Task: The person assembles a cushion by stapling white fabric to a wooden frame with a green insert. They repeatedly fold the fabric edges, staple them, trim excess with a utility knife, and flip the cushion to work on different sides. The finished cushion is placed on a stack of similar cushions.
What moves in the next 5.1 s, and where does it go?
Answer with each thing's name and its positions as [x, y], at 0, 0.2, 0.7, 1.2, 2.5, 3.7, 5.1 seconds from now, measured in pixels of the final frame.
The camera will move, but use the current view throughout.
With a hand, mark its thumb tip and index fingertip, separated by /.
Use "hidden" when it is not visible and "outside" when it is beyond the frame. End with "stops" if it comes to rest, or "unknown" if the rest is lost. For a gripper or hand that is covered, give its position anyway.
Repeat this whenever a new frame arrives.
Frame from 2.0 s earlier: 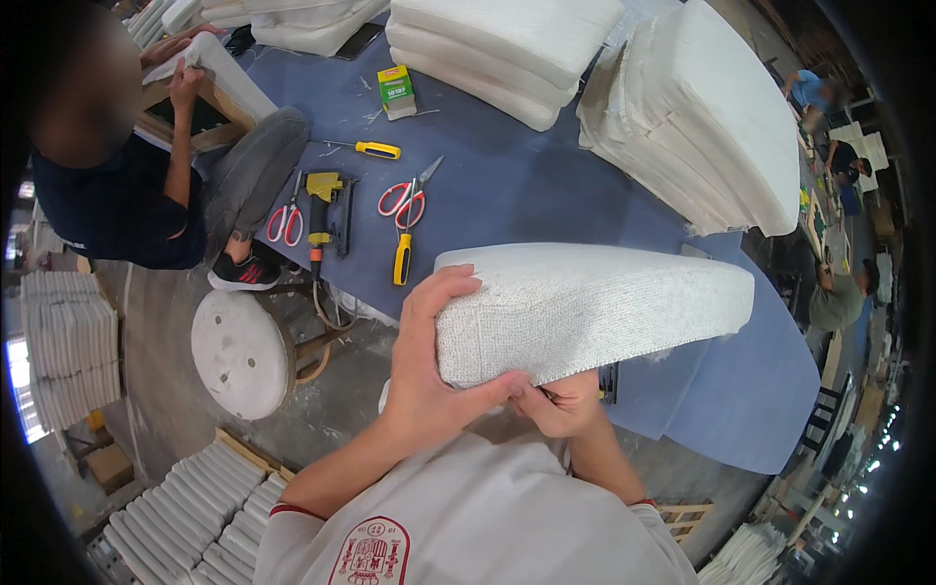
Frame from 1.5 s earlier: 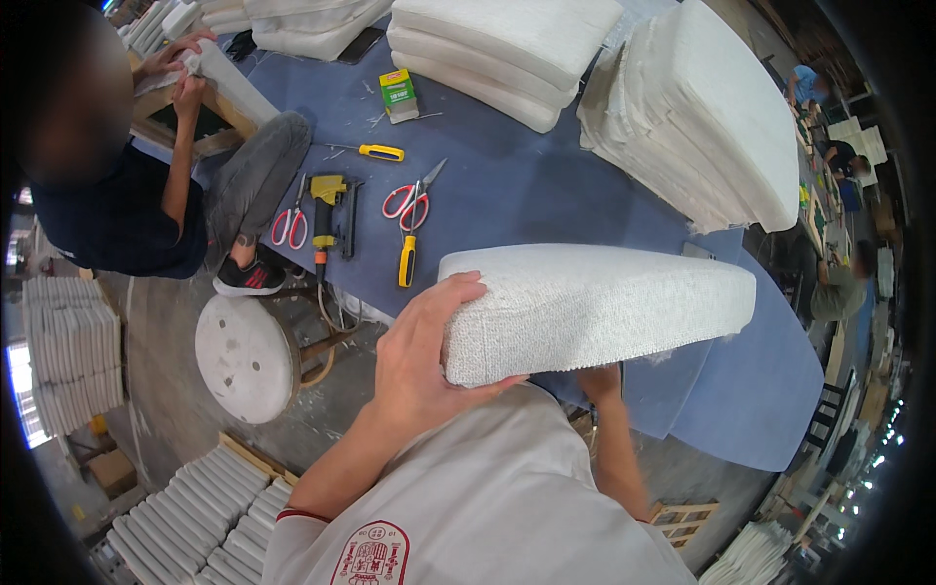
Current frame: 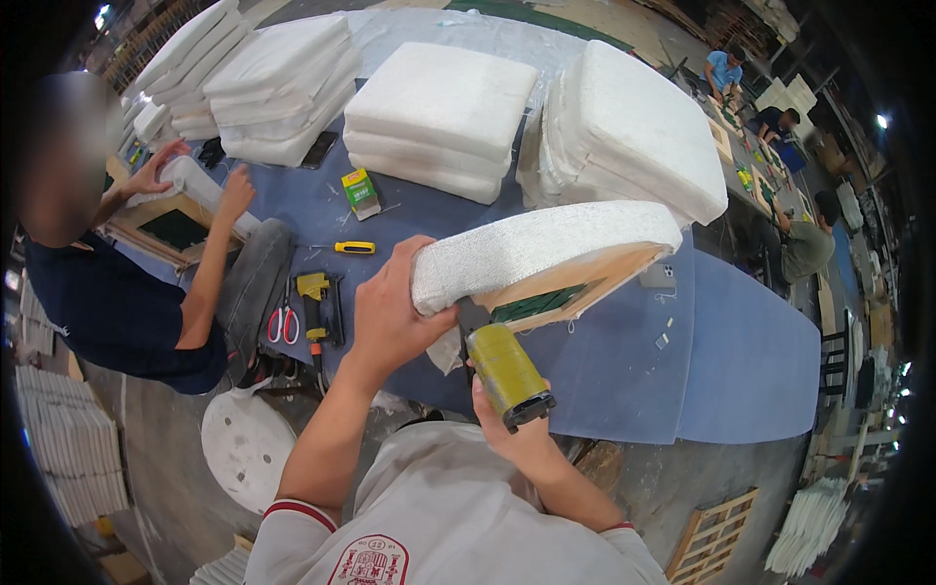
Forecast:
white fabric cushion with wooden frame: [544, 266] [545, 266] [546, 267] [551, 270] [552, 330] [554, 317] [564, 311]
yellow and black pneumatic staple gun: [505, 374] [500, 371] [504, 372] [527, 370] [665, 371] [601, 377] [648, 365]
left hand: [443, 305]/[431, 242] [452, 308]/[430, 245] [448, 311]/[432, 247] [453, 315]/[435, 250] [633, 308]/[616, 287] [631, 322]/[653, 271] [614, 299]/[649, 228]
right hand: [468, 388]/[475, 361] [469, 389]/[479, 354] [472, 389]/[486, 351] [499, 387]/[509, 353] [625, 339]/[605, 363] [598, 392]/[615, 380] [634, 376]/[642, 361]

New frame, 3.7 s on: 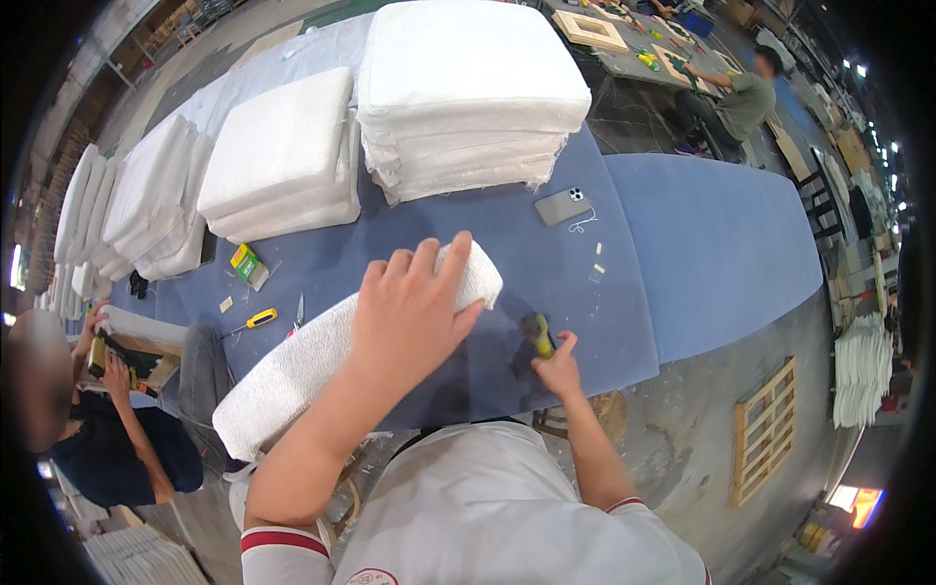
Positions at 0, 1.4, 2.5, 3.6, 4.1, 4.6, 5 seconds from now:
white fabric cushion with wooden frame: [358, 348] [364, 338] [507, 337] [457, 280] [451, 276] [432, 276] [437, 279]
yellow and black pneumatic staple gun: [540, 339] [528, 340] [556, 401] [501, 277] [543, 242] [521, 252] [488, 271]
left hand: [470, 307]/[465, 239] [423, 296]/[433, 195] [556, 335]/[543, 245] [485, 180]/[487, 143] [471, 205]/[510, 162] [454, 218]/[513, 167] [457, 190]/[465, 154]
right hand: [541, 358]/[555, 338] [511, 360]/[517, 339] [531, 397]/[536, 368] [475, 297]/[492, 244] [508, 260]/[533, 215] [494, 267]/[511, 224] [463, 290]/[478, 253]

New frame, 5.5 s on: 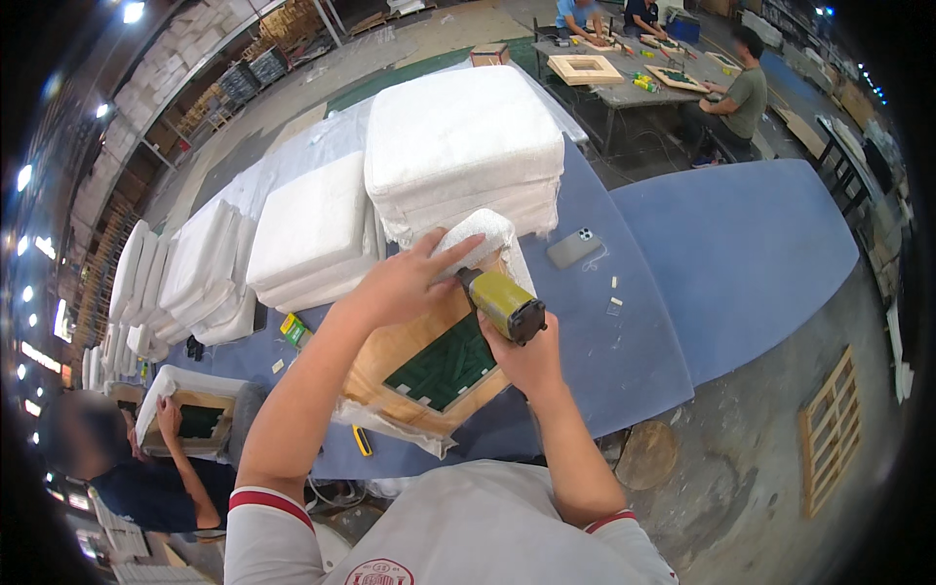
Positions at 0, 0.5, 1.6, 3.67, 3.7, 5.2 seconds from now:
white fabric cushion with wooden frame: [436, 336] [424, 340] [428, 340] [412, 344] [415, 344] [425, 335]
yellow and black pneumatic staple gun: [503, 304] [486, 327] [456, 333] [421, 367] [424, 368] [407, 373]
left hand: [447, 284]/[480, 238] [432, 273]/[446, 228] [420, 309]/[453, 249] [391, 332]/[418, 290] [392, 334]/[418, 290] [356, 339]/[371, 296]
right hand: [479, 319]/[489, 294] [468, 336]/[475, 316] [445, 343]/[452, 321] [414, 372]/[427, 352] [414, 372]/[428, 352] [393, 392]/[404, 347]

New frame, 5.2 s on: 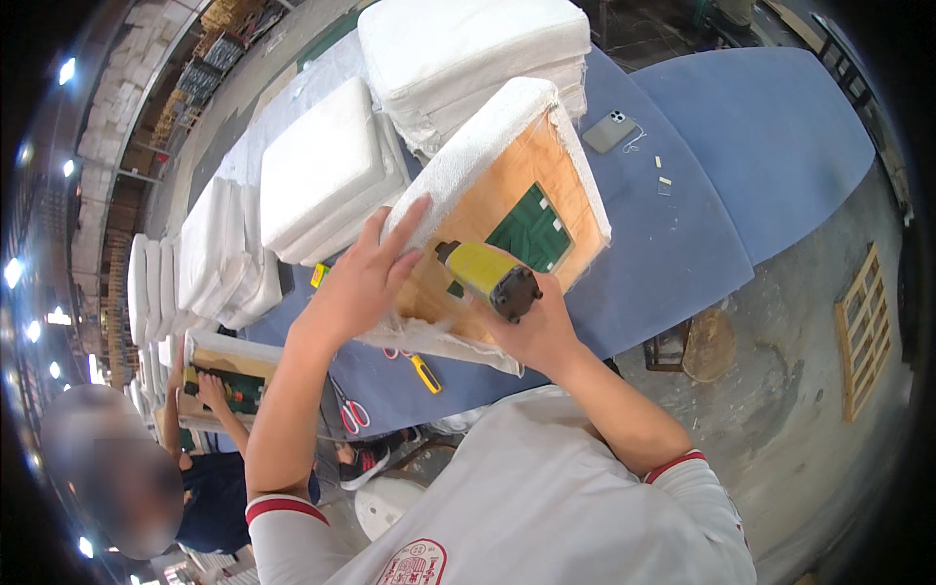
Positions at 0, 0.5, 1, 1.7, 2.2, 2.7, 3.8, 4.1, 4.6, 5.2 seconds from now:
white fabric cushion with wooden frame: [494, 231] [501, 225] [494, 227] [494, 222] [473, 229] [466, 238] [578, 274] [573, 288] [575, 319] [532, 308]
yellow and black pneumatic staple gun: [487, 278] [464, 307] [478, 309] [448, 332] [464, 326] [482, 332] [677, 257] stops
left hand: [412, 254]/[420, 200] [405, 284]/[436, 207] [390, 254]/[383, 214] [393, 301]/[423, 226] [404, 324]/[382, 248] [403, 339]/[378, 259] [563, 303]/[557, 249] [543, 268]/[555, 256] [554, 278]/[562, 255] [479, 376]/[480, 377]
right hand: [471, 307]/[474, 248] [458, 331]/[455, 273] [464, 333]/[463, 274] [444, 350]/[433, 292] [456, 350]/[447, 290] [471, 351]/[465, 307] [584, 171]/[605, 120] [518, 295]/[505, 216] [626, 139]/[635, 95] [544, 409]/[460, 397]

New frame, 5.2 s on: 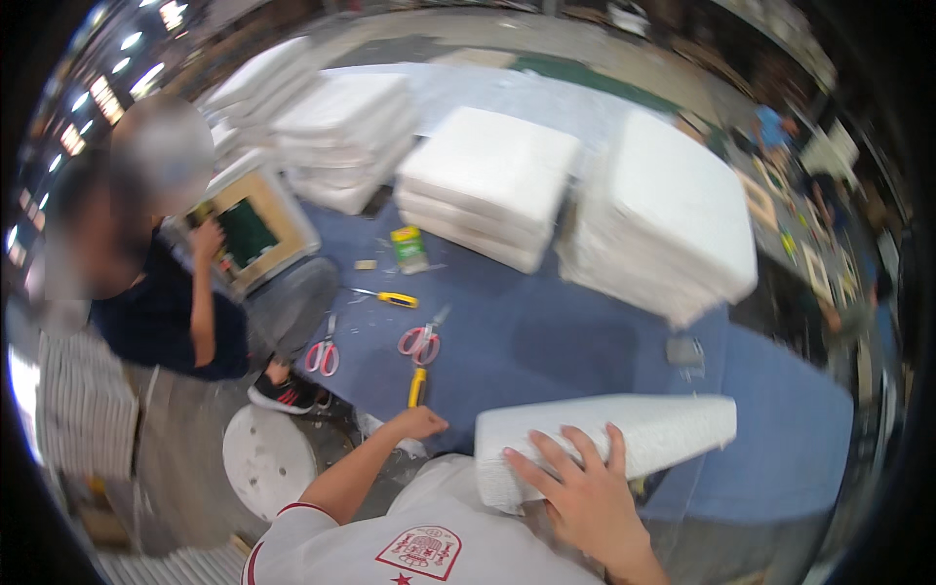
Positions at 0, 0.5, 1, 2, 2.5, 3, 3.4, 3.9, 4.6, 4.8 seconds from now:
white fabric cushion with wooden frame: [603, 442] [547, 414] [567, 364] [581, 388] [576, 390] [579, 390] [578, 385] [600, 391] [587, 392] [589, 378]
left hand: [452, 425]/[447, 425] [430, 434]/[440, 407] [585, 390]/[614, 318] [662, 401]/[663, 368] [650, 430]/[663, 369] [650, 427]/[666, 365] [649, 423]/[666, 362] [647, 438]/[670, 377] [643, 428]/[665, 373] [647, 411]/[667, 357]
right hand: [542, 504]/[509, 457] [691, 426]/[707, 363] [595, 417]/[593, 408] [620, 426]/[613, 426] [610, 441]/[605, 429] [649, 447]/[624, 408] [629, 435]/[631, 405] [598, 460]/[617, 437] [646, 464]/[645, 463] [652, 474]/[646, 474]

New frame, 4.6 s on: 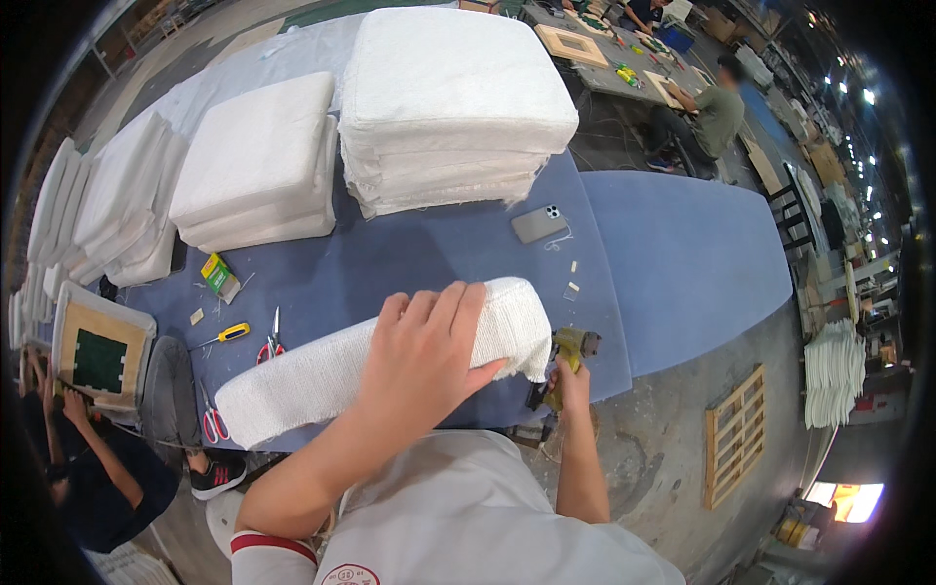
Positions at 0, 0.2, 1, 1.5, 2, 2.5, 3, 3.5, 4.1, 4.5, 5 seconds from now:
white fabric cushion with wooden frame: [388, 363] [382, 344] [374, 322] [379, 325] [382, 306] [436, 340] [415, 361] [437, 345] [423, 323] [406, 299] [423, 349]
yellow and black pneumatic staple gun: [567, 363] [571, 379] [518, 375] [518, 375] [539, 367] [493, 395] [493, 395] [493, 395] [526, 347] [423, 403] [423, 403]
left hand: [489, 365]/[475, 293] [483, 343]/[471, 271] [462, 308]/[489, 229] [461, 312]/[486, 232] [450, 296]/[448, 203] [374, 327]/[364, 284] [361, 428]/[335, 365] [390, 438]/[336, 379] [366, 401]/[310, 346] [317, 371]/[297, 312] [396, 436]/[323, 365]
right hand: [556, 359]/[556, 357] [556, 381]/[551, 382] [482, 384]/[497, 357] [482, 378]/[490, 360] [523, 383]/[540, 353] [371, 431]/[363, 428] [385, 439]/[386, 442] [418, 455]/[399, 435] [526, 377]/[533, 334] [407, 396]/[398, 392] [380, 436]/[373, 431]

